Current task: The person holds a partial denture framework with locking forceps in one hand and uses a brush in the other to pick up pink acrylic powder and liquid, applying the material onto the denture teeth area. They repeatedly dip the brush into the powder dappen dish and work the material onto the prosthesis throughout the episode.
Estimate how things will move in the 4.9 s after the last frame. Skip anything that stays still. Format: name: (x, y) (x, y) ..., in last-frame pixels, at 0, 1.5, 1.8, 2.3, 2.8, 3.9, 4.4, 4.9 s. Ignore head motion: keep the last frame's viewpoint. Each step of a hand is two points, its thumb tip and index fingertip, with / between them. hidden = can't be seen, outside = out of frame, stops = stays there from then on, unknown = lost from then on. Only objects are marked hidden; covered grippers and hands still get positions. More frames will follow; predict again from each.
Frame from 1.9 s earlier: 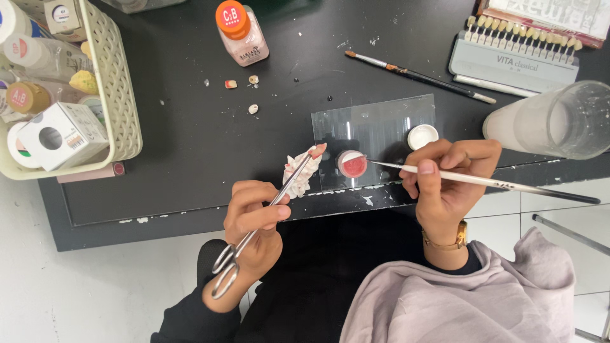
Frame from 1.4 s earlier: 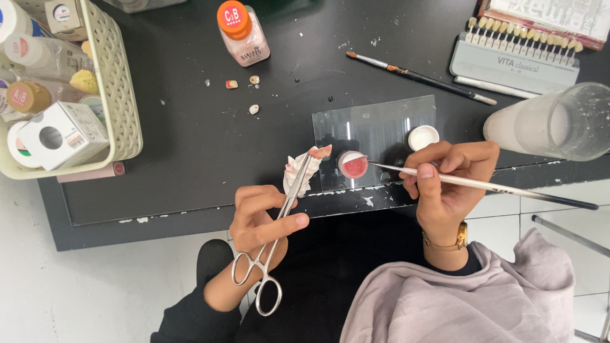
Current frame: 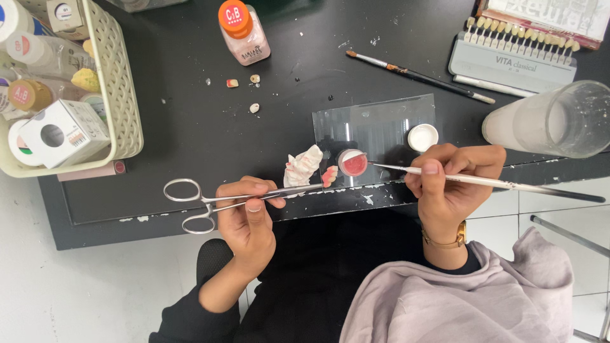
steel locking forceps: (238, 200) (297, 243) (297, 244) (297, 244) (297, 243) (298, 242) (294, 243) (242, 197)
white-handled brush with black end: (486, 182) (433, 236) (432, 235) (439, 229) (437, 230) (437, 226) (445, 215) (447, 218)
left hand: (257, 203)/(260, 190) (315, 249)/(312, 233) (316, 247)/(311, 233) (315, 248)/(312, 233) (315, 247)/(312, 233) (319, 239)/(313, 234) (312, 244)/(310, 230) (257, 200)/(252, 190)
right hand: (432, 160)/(455, 166) (374, 220)/(379, 197) (372, 220)/(377, 198) (378, 215)/(380, 194) (377, 218)/(380, 195) (378, 214)/(379, 194) (391, 208)/(388, 191) (403, 200)/(429, 193)

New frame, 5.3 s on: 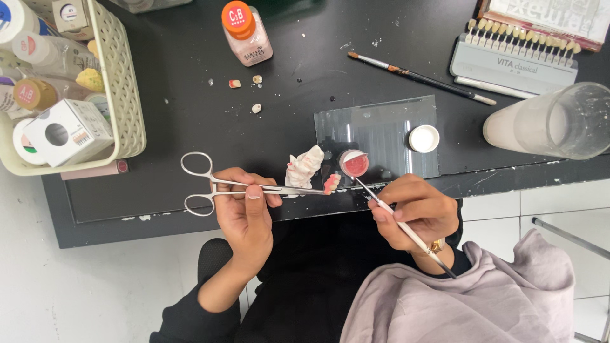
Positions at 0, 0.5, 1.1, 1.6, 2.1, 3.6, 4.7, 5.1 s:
white-handled brush with black end: (402, 226) (427, 230) (422, 235) (435, 233) (428, 232) (457, 172) (474, 151) (474, 149)
right hand: (376, 205)/(399, 209) (385, 195)/(405, 204) (382, 200)/(398, 206) (389, 200)/(410, 210) (384, 194)/(406, 204) (434, 167)/(431, 161) (423, 147)/(444, 143) (426, 147)/(445, 141)

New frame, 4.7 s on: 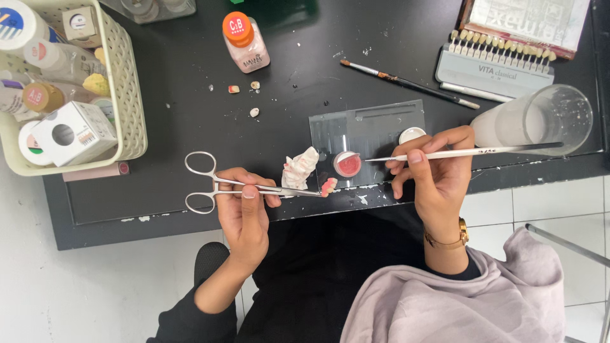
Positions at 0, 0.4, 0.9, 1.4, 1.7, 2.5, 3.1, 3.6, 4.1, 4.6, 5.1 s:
small pink denture piece: (329, 187) (329, 190) (328, 193) (329, 192) (328, 192) (328, 189) (327, 185) (331, 189) (334, 195) stops
right hand: (414, 150)/(433, 145) (416, 149)/(434, 143) (416, 152)/(434, 144) (418, 152)/(434, 145) (417, 154)/(433, 146) (411, 154)/(427, 148) (404, 147)/(418, 145) (402, 143)/(416, 140) (402, 148)/(415, 144) (403, 152)/(416, 148) (406, 154)/(419, 151)

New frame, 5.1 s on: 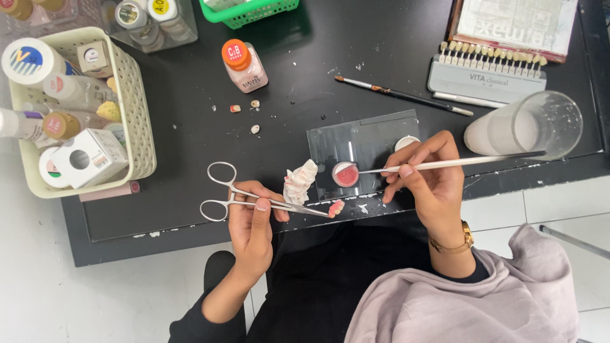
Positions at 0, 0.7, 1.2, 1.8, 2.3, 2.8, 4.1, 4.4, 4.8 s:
white-handled brush with black end: (450, 163) (451, 169) (454, 169) (452, 170) (451, 173) (459, 184) (453, 200) (450, 192) (451, 192)
right hand: (404, 162)/(416, 159) (402, 169)/(418, 164) (408, 166)/(423, 161) (405, 164)/(421, 161) (401, 171)/(419, 166) (415, 177)/(429, 168) (424, 182)/(443, 178) (419, 177)/(438, 175) (419, 176)/(434, 173)

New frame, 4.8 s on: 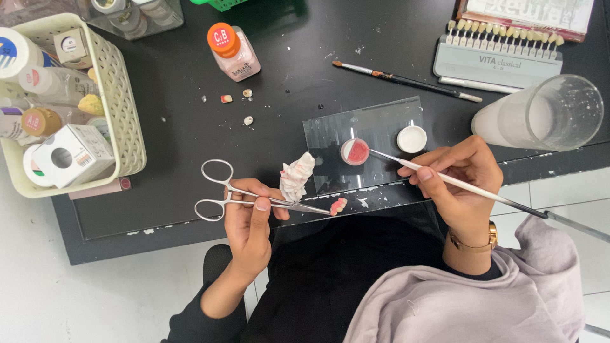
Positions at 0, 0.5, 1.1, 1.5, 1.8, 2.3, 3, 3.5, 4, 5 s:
white-handled brush with black end: (457, 183) (458, 185) (451, 184) (472, 173) (468, 178) (462, 198) (460, 214) (454, 214) (457, 211) (461, 208)
right hand: (423, 166)/(439, 163) (420, 170)/(436, 167) (423, 175)/(434, 172) (440, 172)/(422, 158) (433, 177)/(417, 164) (424, 192)/(410, 177) (423, 208)/(413, 182) (411, 211)/(404, 183) (416, 209)/(409, 179) (427, 189)/(411, 183)

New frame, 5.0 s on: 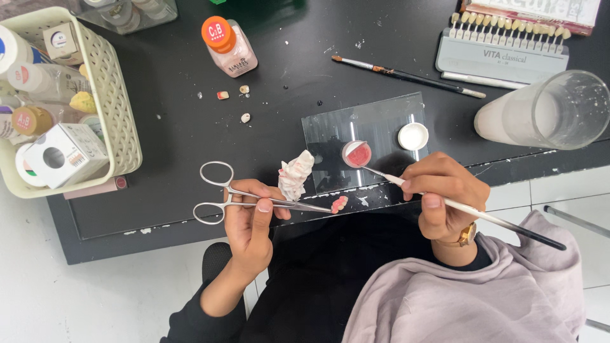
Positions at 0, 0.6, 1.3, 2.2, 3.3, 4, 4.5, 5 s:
white-handled brush with black end: (462, 207) (473, 205) (472, 204) (473, 204) (580, 124) (582, 130) (558, 202) (364, 206)
right hand: (428, 188)/(412, 181) (442, 191)/(426, 182) (439, 192)/(423, 175) (436, 199)/(425, 176) outside/(572, 137) outside/(582, 147) outside/(588, 229) (385, 230)/(372, 210)

